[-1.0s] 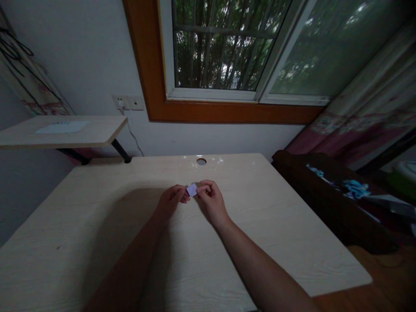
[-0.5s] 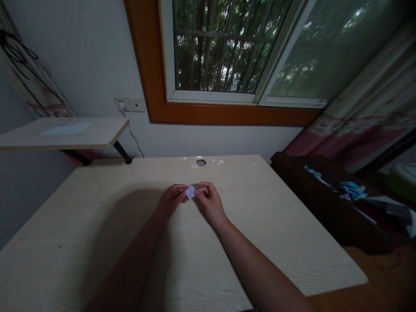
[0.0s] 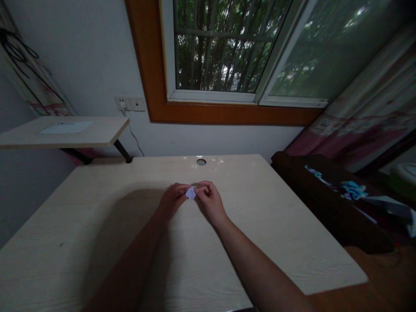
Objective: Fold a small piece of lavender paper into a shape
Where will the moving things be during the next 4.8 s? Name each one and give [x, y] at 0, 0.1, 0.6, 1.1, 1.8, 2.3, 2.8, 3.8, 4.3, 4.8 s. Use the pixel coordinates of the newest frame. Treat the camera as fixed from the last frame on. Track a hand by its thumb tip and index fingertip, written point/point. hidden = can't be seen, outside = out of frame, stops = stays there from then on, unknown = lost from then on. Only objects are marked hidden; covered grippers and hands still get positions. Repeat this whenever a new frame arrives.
left hand: [188, 196]/[191, 188] [188, 196]/[192, 192] [192, 199]/[195, 197] [188, 194]/[190, 193] [189, 195]/[190, 188] [189, 194]/[189, 189] [189, 194]/[189, 194] [186, 190]/[187, 190] [187, 192]/[188, 190] [188, 195]/[190, 192]
right hand: [197, 190]/[199, 185] [197, 190]/[199, 185] [197, 190]/[199, 186] [197, 192]/[198, 188] [197, 191]/[197, 190] [197, 192]/[196, 190] [196, 194]/[195, 191] [193, 195]/[191, 195] [193, 194]/[192, 191] [192, 195]/[193, 191]

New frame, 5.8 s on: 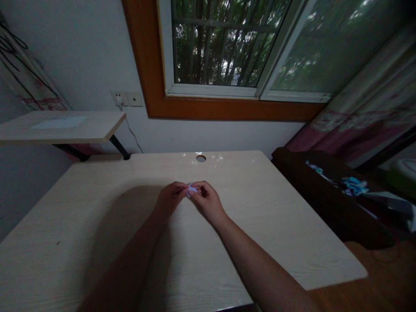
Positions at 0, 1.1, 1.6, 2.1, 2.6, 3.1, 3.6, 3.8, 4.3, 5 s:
right hand: [190, 193]/[191, 188] [191, 192]/[192, 188] [192, 192]/[193, 186] [194, 190]/[196, 184] [193, 190]/[196, 188] [188, 196]/[190, 190] [193, 191]/[192, 192] [193, 192]/[192, 193] [193, 193]/[191, 192] [191, 198]/[187, 197]

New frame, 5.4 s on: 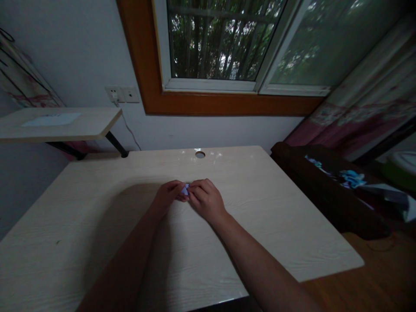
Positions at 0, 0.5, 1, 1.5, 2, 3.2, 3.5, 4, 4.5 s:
left hand: [186, 185]/[186, 188] [185, 183]/[185, 186] [186, 184]/[187, 186] [189, 187]/[189, 192] [192, 195]/[191, 200] [192, 194]/[189, 200] [191, 193]/[190, 202] [189, 190]/[187, 198] [185, 182]/[182, 193]
right hand: [190, 194]/[186, 192] [195, 184]/[194, 185] [191, 188]/[191, 190] [192, 187]/[192, 189] [191, 189]/[190, 191] [192, 189]/[193, 188] [192, 189]/[193, 185] [192, 188]/[194, 182] [188, 192]/[191, 187]

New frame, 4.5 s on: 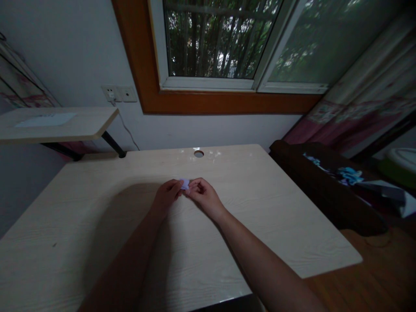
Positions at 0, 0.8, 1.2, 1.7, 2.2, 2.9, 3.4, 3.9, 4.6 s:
left hand: [183, 182]/[181, 192] [184, 185]/[183, 190] [185, 187]/[185, 192] [184, 186]/[185, 192] [186, 187]/[185, 183] [188, 189]/[185, 185] [186, 189]/[185, 187] [187, 190]/[185, 188] [188, 191]/[186, 180]
right hand: [186, 192]/[190, 186] [190, 189]/[190, 187] [191, 188]/[191, 187] [190, 188]/[191, 187] [191, 189]/[190, 188] [191, 188]/[191, 186] [192, 188]/[192, 186] stops

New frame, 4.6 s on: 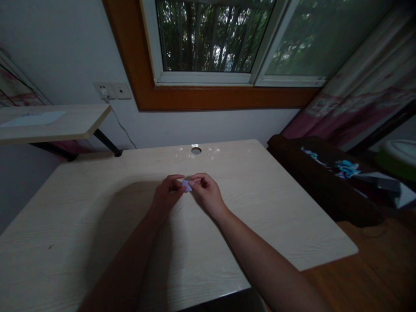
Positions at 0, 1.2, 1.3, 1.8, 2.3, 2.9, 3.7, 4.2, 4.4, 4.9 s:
left hand: [185, 189]/[183, 177] [184, 188]/[181, 175] [185, 188]/[181, 175] [186, 189]/[182, 176] [186, 190]/[182, 177] [188, 190]/[183, 178] [187, 189]/[182, 177] [185, 186]/[185, 186] [184, 185]/[184, 187] [182, 183]/[182, 186]
right hand: [191, 183]/[192, 179] [189, 184]/[188, 186] [189, 184]/[188, 186] [189, 184]/[188, 186] [191, 182]/[188, 187] [190, 184]/[190, 191] [190, 184]/[188, 186] stops

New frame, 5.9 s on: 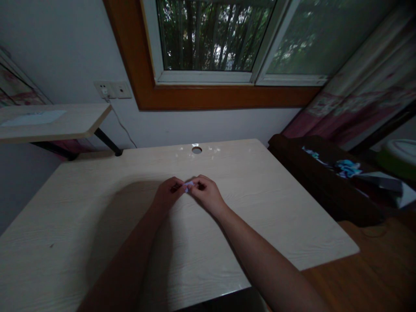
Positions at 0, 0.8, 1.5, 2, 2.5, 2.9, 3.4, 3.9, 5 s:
right hand: [189, 186]/[189, 187] [192, 185]/[191, 185] [191, 182]/[189, 185] [192, 181]/[191, 185] [191, 183]/[190, 186] [190, 183]/[189, 185] [192, 186]/[188, 187] [191, 181]/[190, 185] [194, 179]/[194, 184]

